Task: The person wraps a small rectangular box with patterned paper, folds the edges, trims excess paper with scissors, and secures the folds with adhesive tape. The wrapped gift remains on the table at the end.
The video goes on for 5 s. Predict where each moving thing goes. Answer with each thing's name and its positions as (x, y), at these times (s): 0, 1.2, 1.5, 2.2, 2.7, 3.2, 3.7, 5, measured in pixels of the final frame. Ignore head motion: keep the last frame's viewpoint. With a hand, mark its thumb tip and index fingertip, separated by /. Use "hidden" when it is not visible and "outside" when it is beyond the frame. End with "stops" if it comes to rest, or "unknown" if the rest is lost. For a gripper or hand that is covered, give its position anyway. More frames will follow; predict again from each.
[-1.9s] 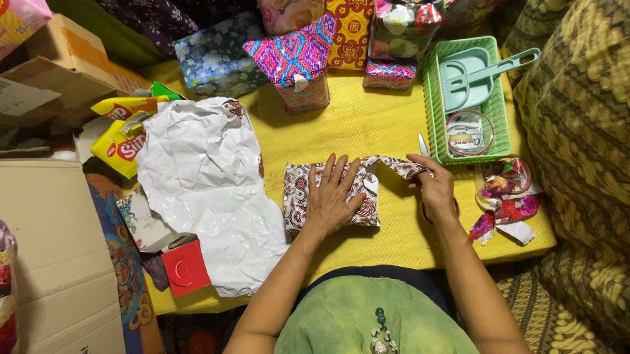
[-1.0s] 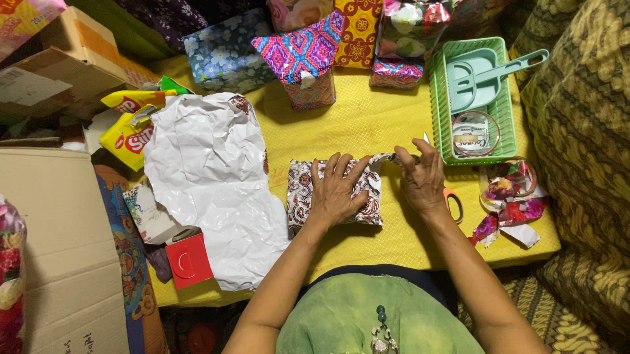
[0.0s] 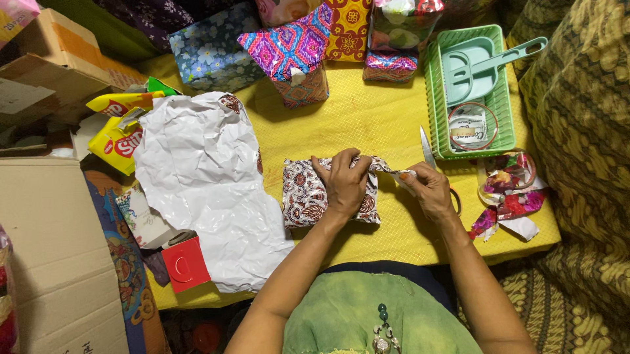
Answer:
left hand: (366, 169)/(370, 163) (365, 173)/(367, 156) (361, 169)/(365, 159) (360, 181)/(366, 156) (360, 179)/(365, 156) (359, 176)/(364, 170) (360, 171)/(360, 150) (359, 174)/(361, 152)
right hand: (403, 177)/(402, 178) (379, 203)/(389, 199) (377, 185)/(379, 187) (370, 182)/(379, 187) (368, 193)/(368, 183) (399, 181)/(394, 182) (381, 196)/(381, 203) (397, 183)/(390, 160)

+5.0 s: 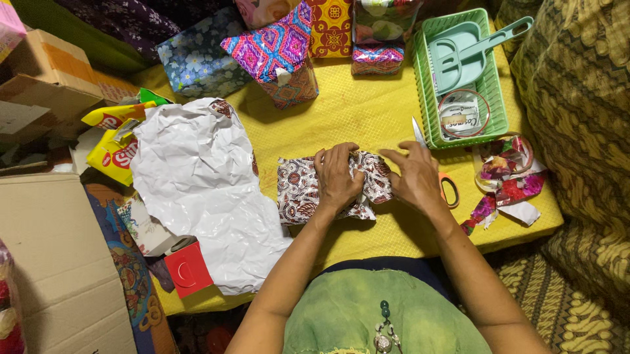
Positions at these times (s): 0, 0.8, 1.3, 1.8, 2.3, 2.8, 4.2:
box wrapped in brown and white patterned paper: (326, 189) (325, 188) (325, 189) (324, 188) (327, 191) (345, 191) (349, 206)
left hand: (354, 170)/(354, 147) (355, 172)/(357, 147) (353, 174)/(362, 145) (352, 170)/(360, 147) (332, 178)/(321, 151) (328, 165)/(303, 150) (335, 167)/(332, 156)
right hand: (393, 176)/(384, 154) (379, 181)/(388, 157) (379, 191)/(381, 177) (414, 164)/(402, 153) (368, 226)/(369, 213) (365, 176)/(372, 151) (368, 168)/(370, 164)

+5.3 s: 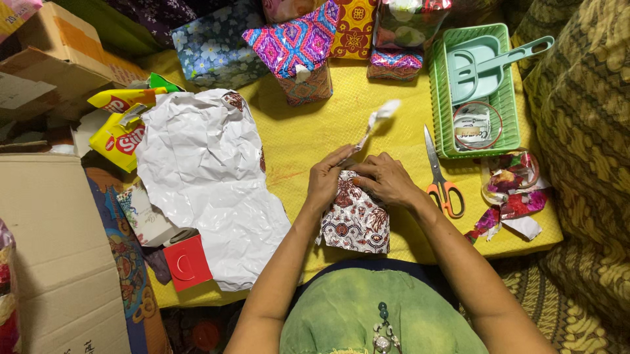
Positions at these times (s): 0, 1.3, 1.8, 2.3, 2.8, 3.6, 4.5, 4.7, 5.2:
left hand: (344, 160)/(355, 147) (332, 169)/(335, 164) (338, 169)/(340, 166) (344, 159)/(347, 156) (349, 166)/(349, 164) (358, 169)/(356, 168) (339, 179)/(337, 172) (335, 174)/(338, 171) (334, 170)/(335, 167)
right hand: (355, 182)/(351, 170) (357, 183)/(363, 175) (356, 184)/(362, 176) (355, 184)/(361, 176) (355, 184)/(360, 178) (355, 185)/(380, 145) (354, 184)/(373, 174) (354, 184)/(373, 176) (353, 186)/(390, 147)

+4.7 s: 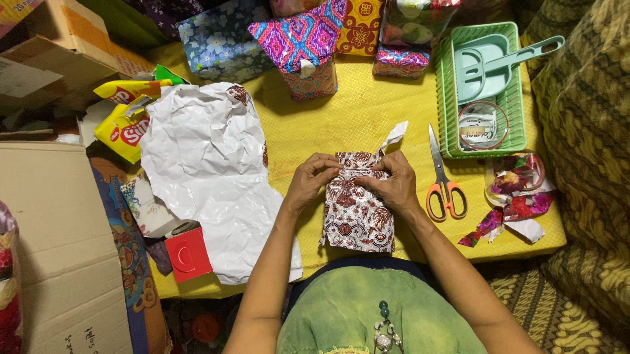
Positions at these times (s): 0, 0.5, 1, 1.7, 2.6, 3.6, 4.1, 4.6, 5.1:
left hand: (338, 171)/(342, 168) (337, 167)/(338, 164) (324, 160)/(329, 160) (333, 167)/(333, 166) (347, 163)/(347, 167) (363, 172)/(364, 167) (358, 174)/(370, 167) (361, 175)/(376, 165) (361, 174)/(377, 165)
right hand: (356, 181)/(376, 174) (356, 183)/(394, 145) (357, 183)/(374, 160) (357, 185)/(372, 170) (358, 181)/(370, 169) (360, 180)/(375, 168) (369, 176)/(385, 165) (370, 175)/(388, 168) (382, 179)/(392, 170)

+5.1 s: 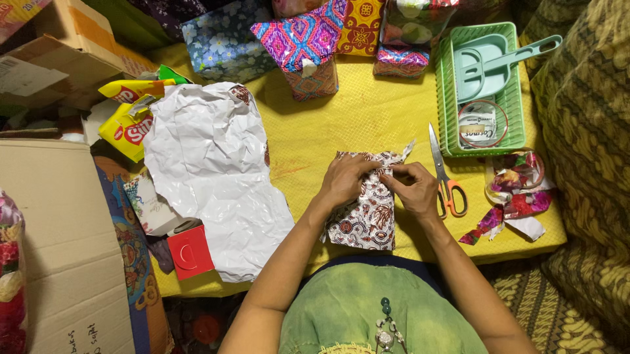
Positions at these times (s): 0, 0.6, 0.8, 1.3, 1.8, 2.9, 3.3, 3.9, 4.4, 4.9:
box wrapped in brown and white patterned paper: (362, 202) (363, 201) (358, 195) (352, 193) (373, 155) (375, 162) stops
left hand: (363, 173)/(378, 165) (345, 179)/(346, 158) (354, 166)/(364, 152) (377, 208)/(369, 169) (392, 199)/(364, 153) (368, 191)/(374, 174) (372, 192)/(374, 177) (363, 192)/(361, 165) (352, 193)/(370, 173) (358, 211)/(346, 173)
right hand: (383, 179)/(393, 170) (387, 182)/(390, 181) (387, 198)/(390, 190) (389, 197)/(389, 185) (381, 191)/(386, 160) (393, 204)/(401, 204) (392, 204)/(396, 203) (393, 203)/(395, 197) (394, 213)/(393, 207) (432, 216)/(445, 182)

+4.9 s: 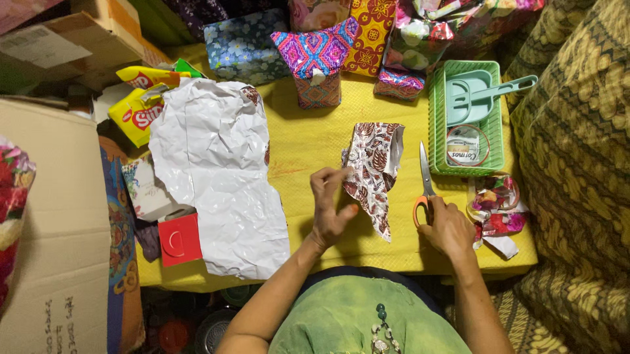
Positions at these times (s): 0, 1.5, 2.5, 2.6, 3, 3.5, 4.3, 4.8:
orange-handled scissors: (428, 191) (412, 209) (403, 214) (422, 215) (429, 196) (417, 196) stops
brown and white patterned paper offcut: hidden (369, 219) (377, 241) (381, 242) (391, 219) stops
left hand: (356, 208)/(348, 172) (358, 207)/(354, 201) (372, 229)/(373, 222) (380, 234)/(377, 225) (369, 206)/(360, 216) (350, 178)/(346, 174) (372, 204)/(367, 171) (367, 196)/(364, 173)
right hand: (421, 227)/(433, 196) (426, 226)/(404, 208) (419, 235)/(404, 212) (436, 239)/(417, 213) (420, 212)/(433, 199) (395, 200)/(409, 170) (397, 197)/(393, 166) (410, 165)/(412, 139)

